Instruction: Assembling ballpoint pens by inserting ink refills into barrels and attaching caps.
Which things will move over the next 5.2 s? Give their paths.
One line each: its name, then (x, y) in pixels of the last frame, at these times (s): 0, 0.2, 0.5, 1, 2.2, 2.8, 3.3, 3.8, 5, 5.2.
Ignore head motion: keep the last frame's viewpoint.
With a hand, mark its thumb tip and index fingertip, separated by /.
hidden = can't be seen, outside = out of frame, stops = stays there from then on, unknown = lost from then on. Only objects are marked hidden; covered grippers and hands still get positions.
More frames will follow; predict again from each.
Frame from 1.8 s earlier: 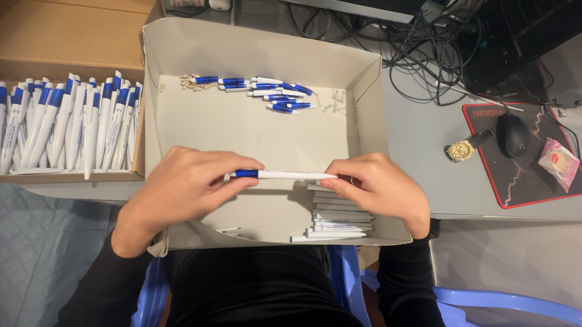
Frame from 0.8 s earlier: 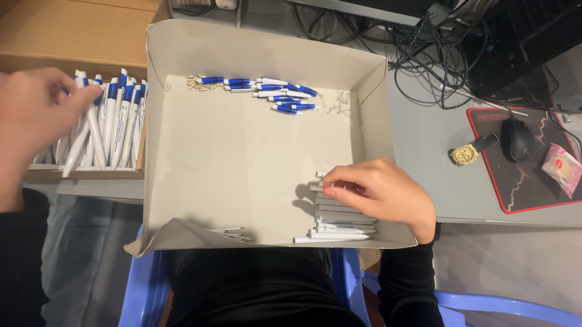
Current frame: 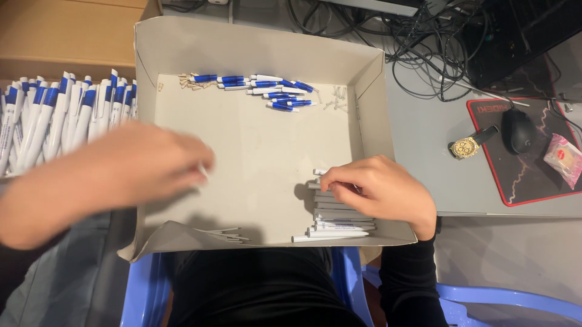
thin white ink refill: hidden hidden hidden hidden hidden (225, 74) (330, 82) (348, 98) (363, 164) (353, 152)
left hand: (203, 171)/(204, 168) (215, 217)/(209, 216) (213, 230)/(211, 224) (211, 228)/(207, 225) (200, 91)/(211, 86) (197, 80)/(195, 76) (287, 78)/(303, 81) (310, 78)/(322, 90) (311, 177)/(322, 176) (324, 179)/(323, 172)
right hand: (338, 185)/(326, 192) (336, 185)/(335, 196) (335, 182)/(336, 195) (332, 182)/(332, 194) (332, 184)/(327, 191) (331, 184)/(325, 189) (330, 185)/(326, 190) (331, 184)/(326, 188) (339, 175)/(348, 193) (339, 175)/(342, 191)

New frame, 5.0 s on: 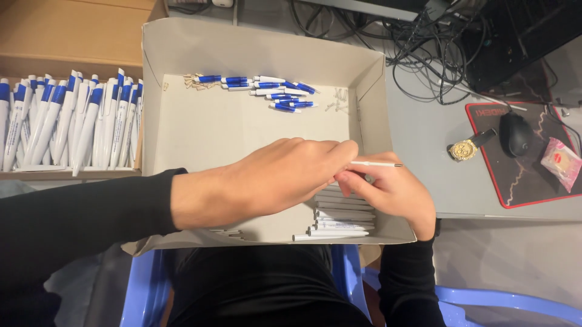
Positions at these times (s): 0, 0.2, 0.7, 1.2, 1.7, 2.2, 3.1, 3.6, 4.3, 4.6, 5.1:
thin white ink refill: (364, 163) (354, 151) (273, 158) (273, 177) (280, 183) (286, 185) (285, 185) (291, 182) (293, 184) stops
small metal spring: hidden hidden (333, 172) (321, 178) (318, 182) stops
left hand: (312, 175)/(324, 174) (325, 177)/(324, 170) (259, 166)/(233, 180) (264, 181)/(251, 195) (271, 188)/(271, 197) (279, 190)/(252, 203) (278, 189)/(254, 202) (267, 182)/(290, 187) (272, 181)/(282, 189) (278, 189)/(286, 189) (273, 187)/(278, 192)
right hand: (339, 174)/(348, 192) (339, 174)/(343, 191) (337, 179)/(337, 177) (330, 183)/(329, 184) (329, 186)/(327, 186) (332, 184)/(325, 189) stops

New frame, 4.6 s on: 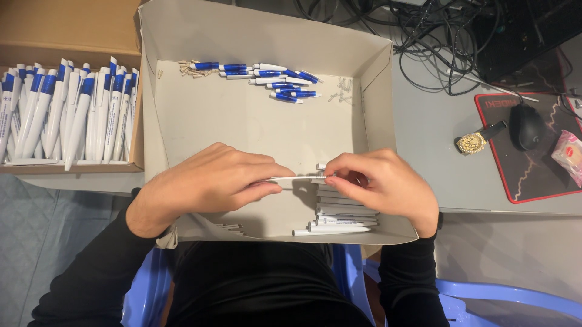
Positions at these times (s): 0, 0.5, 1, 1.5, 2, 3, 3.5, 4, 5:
thin white ink refill: (291, 179) (291, 182) (292, 182) (289, 183) (287, 187) (270, 167) (262, 168) stops
small metal spring: (320, 178) (318, 181) (319, 181) (317, 182) (317, 184) (298, 161) (288, 161) (284, 162) (285, 164)
white pen barrel: hidden hidden hidden hidden hidden (327, 169) (327, 169) (336, 160) (317, 159)
left hand: (277, 185)/(285, 184) (272, 183)/(277, 188) (274, 184)/(269, 187) (273, 185)/(273, 188) (275, 188)/(271, 191) (255, 171)/(247, 177) (244, 172)/(247, 173) stops
right hand: (335, 178)/(325, 178) (334, 178)/(326, 182) (333, 181)/(327, 186) (330, 180)/(329, 189) (330, 182)/(331, 192) (343, 173)/(337, 171) (339, 177)/(334, 174) (341, 183)/(329, 169) (327, 189)/(310, 162)

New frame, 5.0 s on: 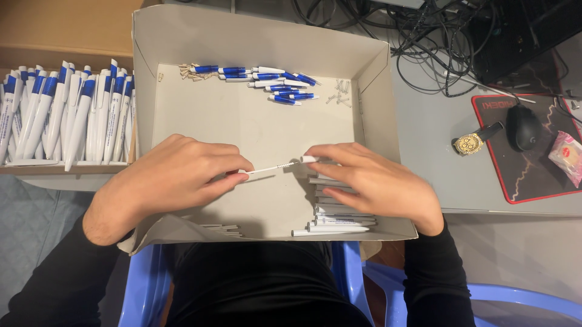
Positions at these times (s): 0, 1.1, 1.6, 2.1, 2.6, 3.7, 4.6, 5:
thin white ink refill: (259, 171) (272, 166) (286, 132) hidden hidden hidden hidden hidden
white pen barrel: (316, 160) (304, 168) (306, 154) (307, 154) (306, 168) (316, 165) (315, 170) (315, 170)
left hand: (242, 175)/(244, 176) (263, 169)/(277, 151) (220, 62)/(222, 37) (164, 66)/(168, 68) (154, 70)/(161, 86) (262, 152)/(288, 162) (270, 155)/(285, 168) (279, 162)/(294, 171)
right hand: (327, 189)/(309, 163) (322, 203)/(299, 176) (327, 197)/(297, 163) (328, 197)/(298, 161) (332, 193)/(300, 175) (337, 189)/(312, 174) (334, 193)/(309, 177) (334, 194)/(310, 180)

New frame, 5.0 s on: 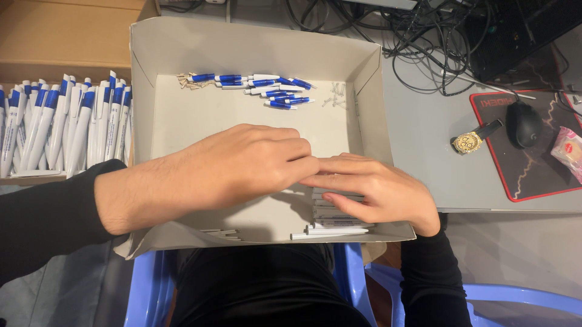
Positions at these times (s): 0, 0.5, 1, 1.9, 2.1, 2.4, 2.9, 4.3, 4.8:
white pen barrel: (309, 172) (308, 171) (308, 171) (306, 174) (312, 169) (338, 170) (339, 180) (342, 184) (275, 169)
blue pen cap with white clicker: (280, 105) (280, 105) (281, 108) (281, 111) (279, 111) (277, 131) (279, 162) (298, 183) (212, 171)
small beige click plunger: hidden hidden (304, 171) (302, 174) (303, 160) (312, 148) (305, 169) hidden hidden
left hand: (274, 165)/(288, 174) (294, 175)/(304, 179) (275, 119)/(294, 112) (259, 99)/(264, 107) (260, 104)/(262, 107) (260, 126)/(260, 125) (269, 167)/(273, 157) (304, 184)/(294, 190) (226, 179)/(234, 172)
right hand: (329, 195)/(305, 182) (329, 195)/(306, 182) (326, 193)/(299, 178) (325, 195)/(300, 184) (326, 188)/(302, 176) (328, 174)/(309, 168) (332, 180)/(318, 186) (327, 186)/(343, 184) (327, 185)/(321, 171)

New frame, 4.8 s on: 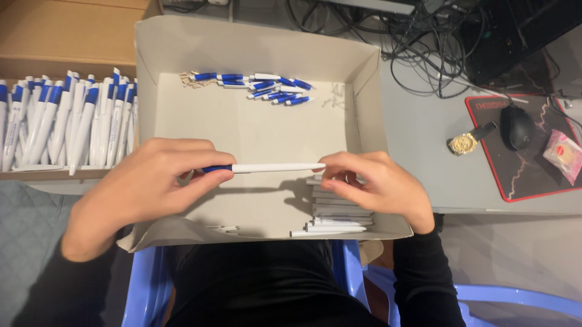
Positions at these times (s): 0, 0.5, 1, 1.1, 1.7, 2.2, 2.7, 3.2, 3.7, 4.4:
white pen barrel: (277, 167) (281, 168) (288, 171) (288, 172) (291, 174) stops
blue pen cap with white clicker: (216, 168) (222, 169) (231, 173) (232, 173) (236, 177) (240, 184) (237, 181) stops
left hand: (230, 176)/(238, 170) (234, 175)/(239, 173) (242, 176)/(246, 176) (243, 176)/(247, 176) (248, 182)/(255, 176) (253, 192)/(264, 176) (250, 185)/(251, 184) (253, 188)/(253, 181) (251, 186)/(255, 179) (252, 189)/(256, 175)
right hand: (328, 184)/(322, 170) (341, 169)/(333, 159) (328, 179)/(325, 172) (328, 179)/(327, 173) (327, 177)/(327, 183) (332, 173)/(337, 193) (329, 175)/(328, 176) (331, 175)/(325, 178) (328, 178)/(325, 179) (329, 176)/(329, 185)

